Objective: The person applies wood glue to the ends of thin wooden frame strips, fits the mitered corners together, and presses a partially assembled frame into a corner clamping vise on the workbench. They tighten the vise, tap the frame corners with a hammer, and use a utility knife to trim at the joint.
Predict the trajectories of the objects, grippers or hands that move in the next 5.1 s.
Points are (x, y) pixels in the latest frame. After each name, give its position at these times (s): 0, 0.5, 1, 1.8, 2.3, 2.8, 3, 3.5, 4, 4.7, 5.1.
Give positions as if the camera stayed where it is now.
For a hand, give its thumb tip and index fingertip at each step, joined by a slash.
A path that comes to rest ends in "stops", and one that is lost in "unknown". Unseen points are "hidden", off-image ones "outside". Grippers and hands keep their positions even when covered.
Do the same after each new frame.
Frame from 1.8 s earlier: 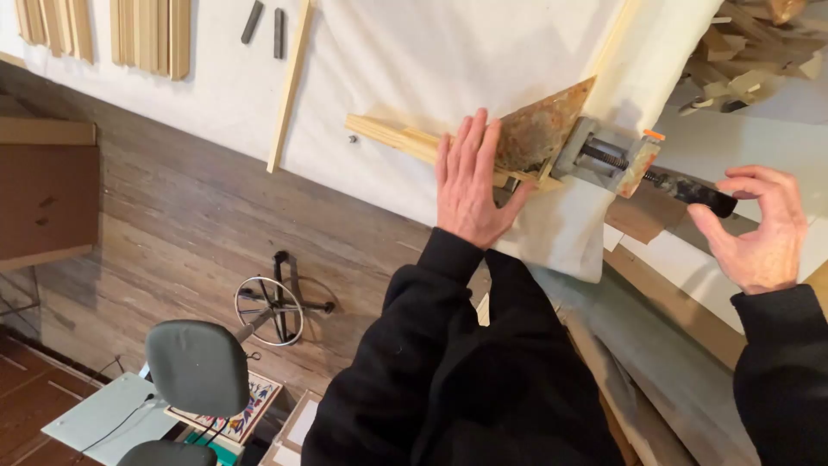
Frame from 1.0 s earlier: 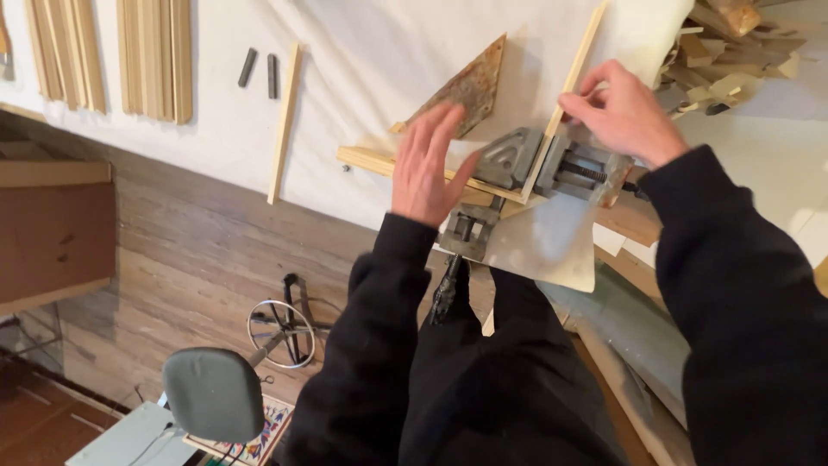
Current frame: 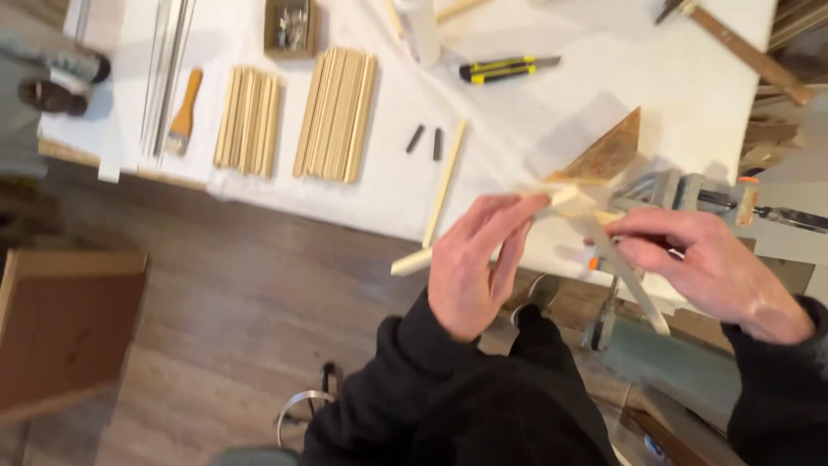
L-shaped wooden frame half: (569, 201) (504, 225) (491, 216) (435, 208) (352, 226) (424, 196) (462, 197) (459, 184) (472, 171) stops
yellow and black utility knife: (505, 69) (505, 69) (505, 69) (505, 69) (505, 69) (505, 69) (505, 69) (505, 69) (505, 69) (551, 135) (654, 274)
left hand: (522, 223)/(539, 189) (481, 256)/(497, 215) (466, 251)/(478, 208) (433, 255)/(438, 205) (345, 248)/(326, 216) (412, 268)/(405, 256) (437, 265)/(430, 253) (450, 258)/(442, 242) (465, 174)/(459, 150) (548, 165)/(549, 143) (635, 291)/(635, 273)
right hand: (621, 248)/(605, 242) (527, 244)/(530, 215) (549, 205)/(538, 188) (498, 264)/(533, 178) (540, 225)/(538, 196) (530, 294)/(534, 292) (510, 274)/(496, 286) (455, 244)/(451, 241) (498, 275)/(492, 269) (609, 318)/(635, 340) (719, 347)/(695, 358)

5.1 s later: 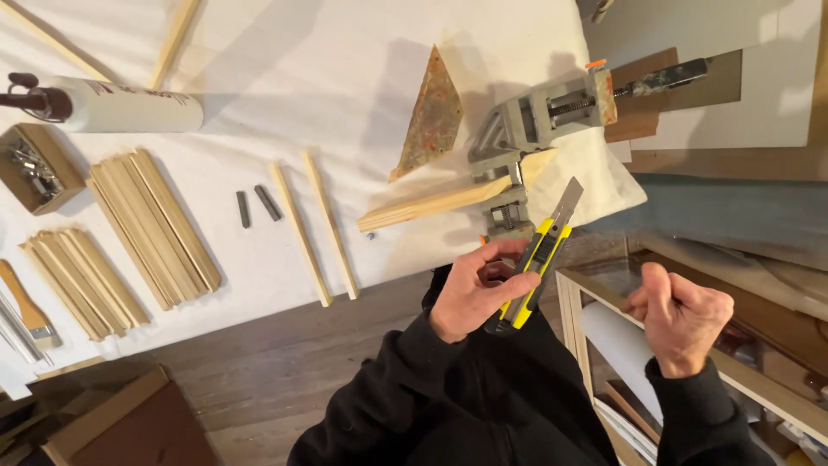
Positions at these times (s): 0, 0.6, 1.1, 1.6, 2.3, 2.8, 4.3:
yellow and black utility knife: (536, 265) (546, 271) (561, 282) (576, 235) (566, 229) (561, 235) (569, 232)
left hand: (531, 281)/(530, 248) (552, 291)/(542, 253) (574, 298)/(555, 264) (501, 215)/(485, 181) (488, 207)/(482, 178) stops
right hand: (652, 269)/(635, 289) (631, 262)/(640, 264) (584, 261)/(573, 222) (547, 210)/(546, 184) (554, 203)/(538, 176) (554, 196)/(535, 179) (551, 209)/(533, 186)

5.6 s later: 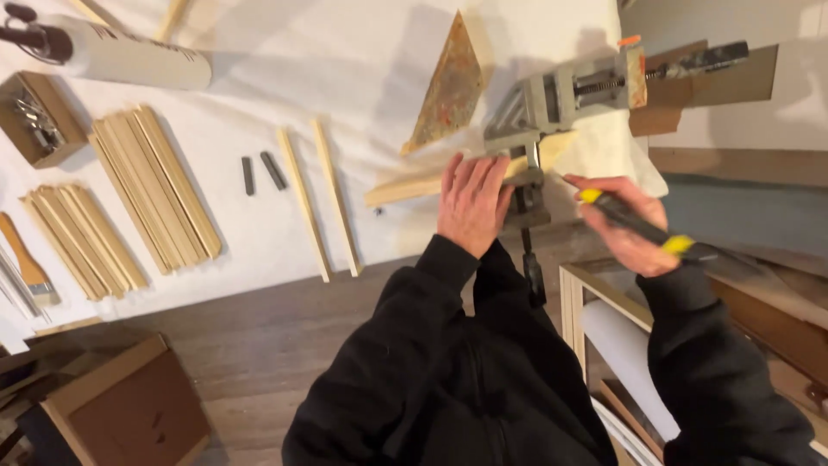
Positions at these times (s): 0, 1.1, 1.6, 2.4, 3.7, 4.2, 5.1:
L-shaped wooden frame half: (305, 205) (305, 205) (305, 205) (305, 205) (305, 205) (305, 180) outside
yellow and black utility knife: (637, 223) outside outside outside (187, 126) (109, 246) (109, 246)
white glue bottle with brown nozzle: (129, 57) (129, 57) (129, 57) (129, 57) (129, 57) (129, 57) (162, 115)
left hand: (509, 195)/(506, 160) (261, 410)/(285, 409) outside (315, 437)/(318, 428) (248, 329)/(239, 320) (322, 208)/(300, 185) (199, 422)/(169, 409)
right hand: (577, 223)/(578, 201) (436, 380)/(422, 336) (345, 451)/(324, 421) (385, 403)/(362, 375) (309, 91)/(284, 66) (244, 110)/(241, 99) (188, 80)/(169, 103)

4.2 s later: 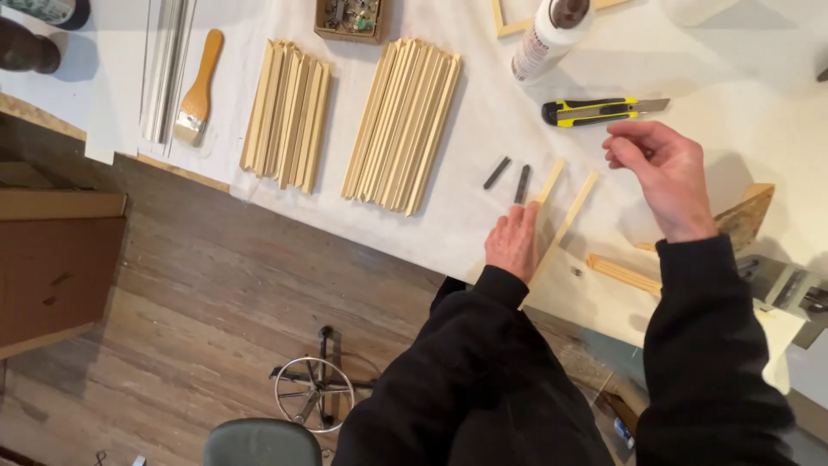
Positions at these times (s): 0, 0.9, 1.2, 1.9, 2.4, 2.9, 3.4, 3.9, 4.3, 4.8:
L-shaped wooden frame half: (540, 203) (265, 361) (293, 379) (286, 413) (309, 415) (320, 406) (319, 404) (318, 403) (349, 374) (445, 330)
white glue bottle with brown nozzle: (549, 39) (513, 70) (593, 131) (582, 261) (731, 252) (737, 255) (729, 241) (731, 260) (731, 263) (553, 292)
left hand: (528, 233)/(534, 205) (327, 345)/(327, 320) (390, 351)/(375, 339) (398, 398)/(378, 385) (444, 412)/(423, 394) (471, 410)/(447, 384) (473, 404)/(448, 380) (476, 404)/(451, 380) (492, 365)/(467, 348) (572, 330)/(547, 332)
right hand: (617, 144)/(612, 131) (562, 75)/(513, 72) (645, 150)/(584, 121) (583, 294)/(614, 259) outside/(730, 251) (818, 337)/(770, 245) (795, 304)/(791, 220) (791, 330)/(790, 225) outside/(739, 243) (634, 364)/(569, 266)

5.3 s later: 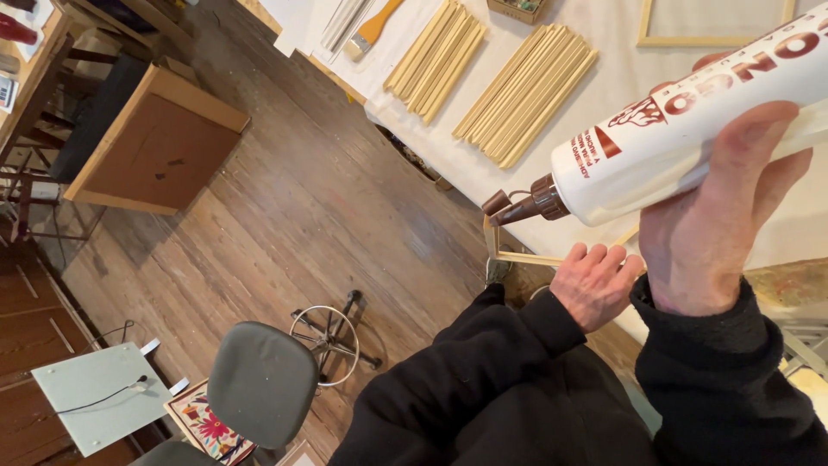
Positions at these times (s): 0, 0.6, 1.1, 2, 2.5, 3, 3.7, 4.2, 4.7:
L-shaped wooden frame half: (510, 256) (511, 256) (511, 256) (391, 266) (407, 236) (479, 219) (481, 227) stops
white glue bottle with brown nozzle: (705, 114) (709, 118) (714, 117) (665, 79) (647, 69) stops
left hand: (624, 276)/(630, 269) (627, 279)/(629, 270) (629, 283)/(628, 271) (510, 248)/(495, 232) (530, 240)/(518, 214) (614, 256)/(612, 222) (629, 266)/(622, 231) stops
right hand: (756, 151)/(745, 83) (751, 147)/(766, 92) (762, 155)/(782, 89) (619, 117)/(620, 112) (606, 188)/(606, 178) (722, 304)/(725, 265) (743, 305)/(742, 273) stops

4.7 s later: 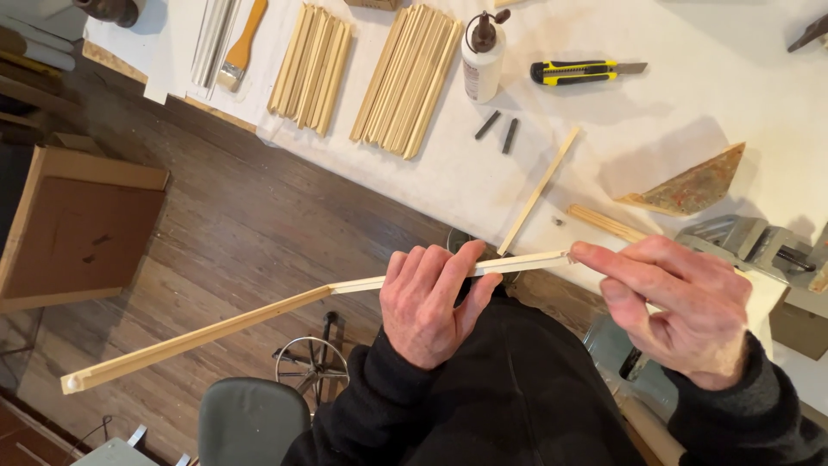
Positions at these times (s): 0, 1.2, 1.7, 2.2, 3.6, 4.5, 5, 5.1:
L-shaped wooden frame half: (343, 286) (343, 291) (335, 293) (367, 335) (375, 291) stops
left hand: (497, 271)/(477, 242) (495, 272)/(474, 242) (472, 272)/(456, 241) (142, 385)/(249, 355) (488, 277)/(527, 244) stops
right hand: (604, 267)/(585, 242) (613, 277)/(591, 253) (639, 253)/(627, 233) (512, 248)/(517, 184) (610, 275)/(606, 252) (602, 272)/(593, 250) (603, 282)/(594, 259) (614, 283)/(606, 256)

